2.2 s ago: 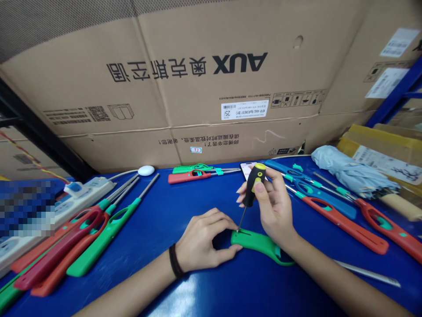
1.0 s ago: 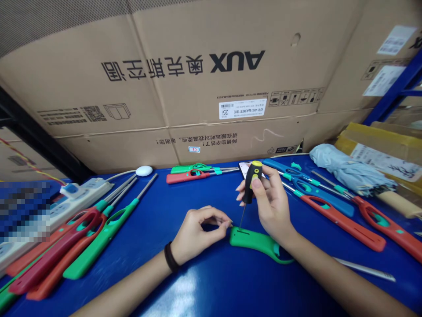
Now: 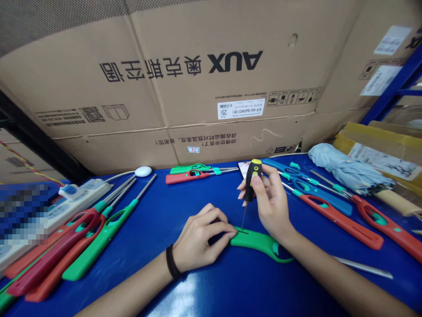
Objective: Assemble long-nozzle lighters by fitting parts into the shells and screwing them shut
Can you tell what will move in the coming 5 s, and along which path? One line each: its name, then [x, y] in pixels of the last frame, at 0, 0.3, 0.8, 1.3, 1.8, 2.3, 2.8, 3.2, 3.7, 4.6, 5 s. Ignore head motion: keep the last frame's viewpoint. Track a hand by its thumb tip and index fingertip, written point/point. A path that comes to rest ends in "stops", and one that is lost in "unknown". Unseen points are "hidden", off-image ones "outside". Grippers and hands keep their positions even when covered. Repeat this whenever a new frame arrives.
green long-nozzle lighter: [261, 242] [260, 242] [262, 241] [260, 241] [260, 243] [257, 241] [258, 242] [257, 243] [258, 242] [250, 246] [246, 246]
black and yellow screwdriver: [251, 185] [252, 184] [254, 182] [252, 185] [246, 189] [244, 199] [241, 200] [245, 203] [247, 199] [243, 212] [243, 212]
left hand: [233, 233]/[239, 234] [232, 239]/[237, 228] [234, 239]/[241, 235] [235, 245]/[240, 225] [236, 244]/[240, 227] [236, 247]/[238, 227] [237, 245]/[238, 227] [236, 245]/[238, 227] [236, 246]/[238, 227] [239, 250]/[237, 232] [238, 250]/[235, 234]
right hand: [253, 177]/[252, 169] [256, 177]/[254, 169] [258, 177]/[256, 166] [255, 180]/[252, 169] [249, 187]/[247, 173] [250, 195]/[229, 190] [239, 202]/[237, 188] [240, 211]/[242, 188] [260, 181]/[230, 187] [232, 222]/[240, 201] [234, 226]/[239, 199]

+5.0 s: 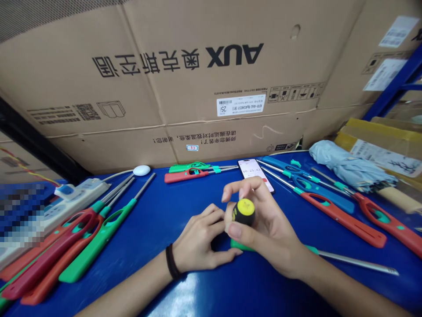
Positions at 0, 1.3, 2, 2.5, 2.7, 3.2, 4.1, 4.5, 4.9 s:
green long-nozzle lighter: [247, 247] [252, 244] [254, 245] [253, 244] [255, 245] [252, 246] [255, 246] stops
black and yellow screwdriver: [244, 213] [236, 213] [235, 214] [247, 209] [237, 212] [249, 209] [246, 219] [243, 212] [241, 211]
right hand: [235, 228]/[240, 199] [239, 209]/[225, 206] [239, 214]/[230, 208] [239, 214]/[237, 200] [245, 205]/[228, 205] [236, 217]/[240, 203] [251, 205]/[221, 207] [253, 198]/[227, 206] [247, 197]/[228, 201]

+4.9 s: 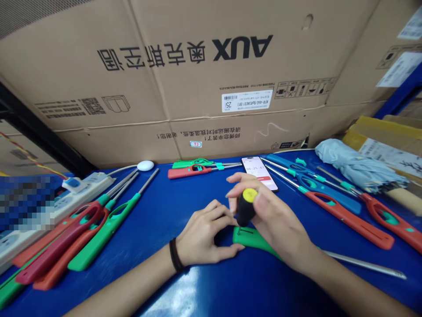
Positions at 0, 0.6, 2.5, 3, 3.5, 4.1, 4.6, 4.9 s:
green long-nozzle lighter: [258, 241] [257, 241] [249, 299] [159, 270] [87, 248] [127, 218] stops
black and yellow screwdriver: [246, 207] [249, 211] hidden [331, 222] [281, 233] [230, 232] [229, 236] [243, 227]
red lighter body shell: [187, 172] [187, 172] [187, 172] [187, 172] [187, 172] [196, 169] [192, 199] [197, 231]
metal nozzle tube with wires: [232, 166] [232, 166] [232, 166] [232, 166] [232, 166] [232, 162] [243, 182] [234, 226]
small teal trigger piece: hidden hidden hidden hidden hidden hidden [198, 196] [210, 221]
left hand: [244, 248]/[239, 227] [243, 247]/[239, 227] [215, 285]/[219, 256] unknown
right hand: [252, 194]/[233, 197] [242, 214]/[245, 198] unknown

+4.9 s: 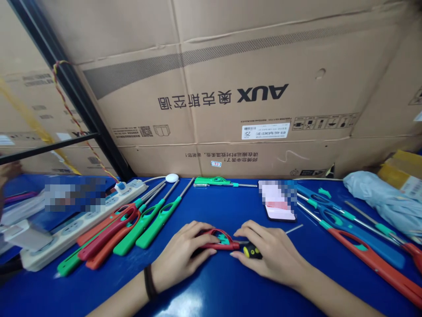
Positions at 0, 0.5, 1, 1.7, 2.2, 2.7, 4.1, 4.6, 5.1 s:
black and yellow screwdriver: [255, 251] [265, 237] [262, 234] [270, 239] [260, 252] [264, 244] [257, 248] [258, 252] [257, 253]
red lighter body shell: [215, 240] [231, 225] [230, 229] [233, 235] [228, 245] [230, 243] [223, 242] [226, 248] [226, 249]
red lighter cover half: hidden [234, 238] [224, 277] stops
metal nozzle tube with wires: [244, 243] hidden hidden hidden [316, 265] stops
small teal trigger piece: [223, 238] [240, 224] [240, 228] [250, 219] stops
clear gas canister: hidden [218, 219] [221, 229] [219, 234] [221, 245] [225, 240] [206, 223] [208, 230] [206, 226]
left hand: [213, 249]/[221, 244] [228, 247]/[229, 245] [226, 238]/[233, 224] [227, 239]/[234, 234] [234, 254]/[239, 237] [232, 245]/[235, 242] [216, 222]/[215, 223] [220, 238]/[220, 237] [222, 251]/[222, 248]
right hand: [235, 252]/[235, 239] [251, 252]/[248, 231] [251, 233]/[243, 226] [251, 247]/[250, 235] [247, 249]/[240, 246] [249, 240]/[245, 238] [245, 243]/[241, 239] [244, 251]/[239, 245] [245, 251]/[239, 246]

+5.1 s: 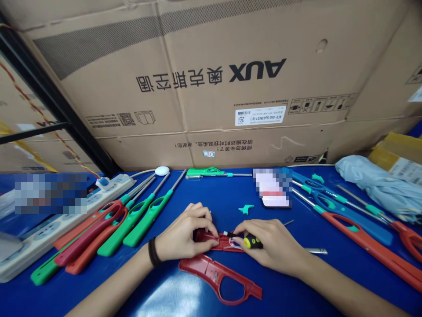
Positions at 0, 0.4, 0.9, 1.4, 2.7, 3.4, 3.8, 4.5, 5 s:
black and yellow screwdriver: [254, 242] [253, 241] [253, 242] [256, 240] [273, 226] [283, 231] [275, 231] [282, 221] [278, 223]
red lighter body shell: [222, 243] [222, 242] [220, 241] [220, 243] [226, 226] [229, 228] [224, 222] [215, 217] [226, 234]
metal nozzle tube with wires: [315, 251] [315, 249] [313, 250] [315, 250] [261, 232] [263, 237] [255, 229] [252, 220] [251, 224]
clear gas canister: [200, 219] [197, 215] [195, 212] [200, 213] hidden [202, 207] stops
left hand: [217, 243]/[217, 240] [220, 243]/[216, 240] [211, 212]/[207, 214] [204, 201]/[203, 204] [218, 233]/[220, 221] [216, 227]/[224, 219] [221, 233]/[219, 214] [212, 226]/[216, 206] [227, 248]/[217, 231]
right hand: [241, 241]/[235, 236] [240, 240]/[235, 236] [240, 240]/[236, 238] [241, 236]/[233, 226] [262, 235]/[264, 233] [263, 248]/[274, 254] [257, 235]/[261, 237] [257, 226]/[262, 230] [254, 231]/[258, 231]

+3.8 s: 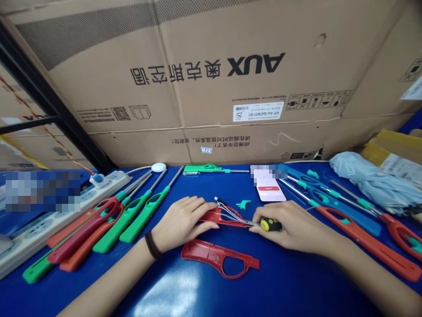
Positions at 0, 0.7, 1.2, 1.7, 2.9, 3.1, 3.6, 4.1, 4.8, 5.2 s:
black and yellow screwdriver: [271, 225] [278, 215] [275, 217] [273, 219] [272, 227] [273, 226] [274, 227] [268, 236] [250, 236] [251, 237]
red lighter body shell: [222, 217] [212, 213] [223, 229] [223, 228] [222, 230] [222, 230] [222, 230] [222, 228] [221, 237] [219, 237]
metal nozzle tube with wires: [252, 224] [249, 215] [248, 219] [252, 223] [257, 234] [255, 231] [255, 234] [251, 230] [304, 236] [312, 241]
left hand: [218, 228]/[216, 210] [209, 221]/[213, 201] [224, 242]/[214, 226] [219, 234]/[223, 222] [214, 220]/[220, 219] [215, 221]/[220, 219] [215, 222]/[219, 221] [215, 221]/[216, 220] [220, 228]/[225, 225] [238, 206]/[241, 204]
right hand: [254, 229]/[257, 231] [254, 220]/[259, 224] [251, 225]/[255, 225] [257, 229]/[261, 229] [262, 242]/[257, 231] [263, 235]/[255, 232] [265, 233]/[257, 236] [272, 234]/[265, 242] [238, 234]/[227, 228] [243, 235]/[235, 234]

